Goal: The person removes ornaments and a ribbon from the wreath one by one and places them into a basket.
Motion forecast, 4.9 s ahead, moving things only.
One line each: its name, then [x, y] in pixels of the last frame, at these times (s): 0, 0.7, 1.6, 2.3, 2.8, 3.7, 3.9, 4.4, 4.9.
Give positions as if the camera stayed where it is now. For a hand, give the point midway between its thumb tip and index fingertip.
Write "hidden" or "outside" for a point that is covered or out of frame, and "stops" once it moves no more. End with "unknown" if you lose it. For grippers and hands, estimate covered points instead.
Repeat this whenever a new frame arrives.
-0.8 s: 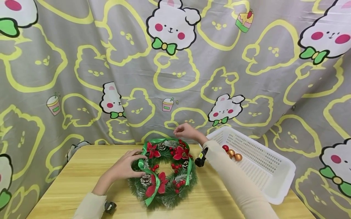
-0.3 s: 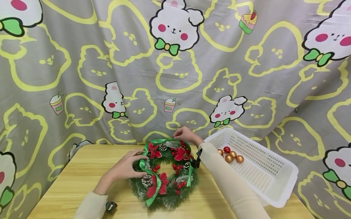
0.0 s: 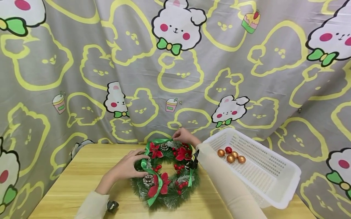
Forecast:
green satin ribbon: [170, 139] [170, 139] [172, 133] [178, 127] [184, 123] [192, 117] [195, 116] [204, 114] [218, 113]
right hand: [173, 140] [171, 141] [173, 133] [182, 125] [188, 121] [196, 113] [200, 113] [209, 111] [219, 108]

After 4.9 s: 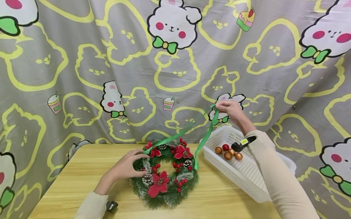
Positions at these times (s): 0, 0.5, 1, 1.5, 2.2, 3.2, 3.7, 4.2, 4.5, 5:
green satin ribbon: [214, 111] [235, 111] [259, 113] [254, 122] [248, 133] [233, 155] [232, 156] [234, 159] stops
right hand: [216, 106] [241, 108] [267, 111] unknown

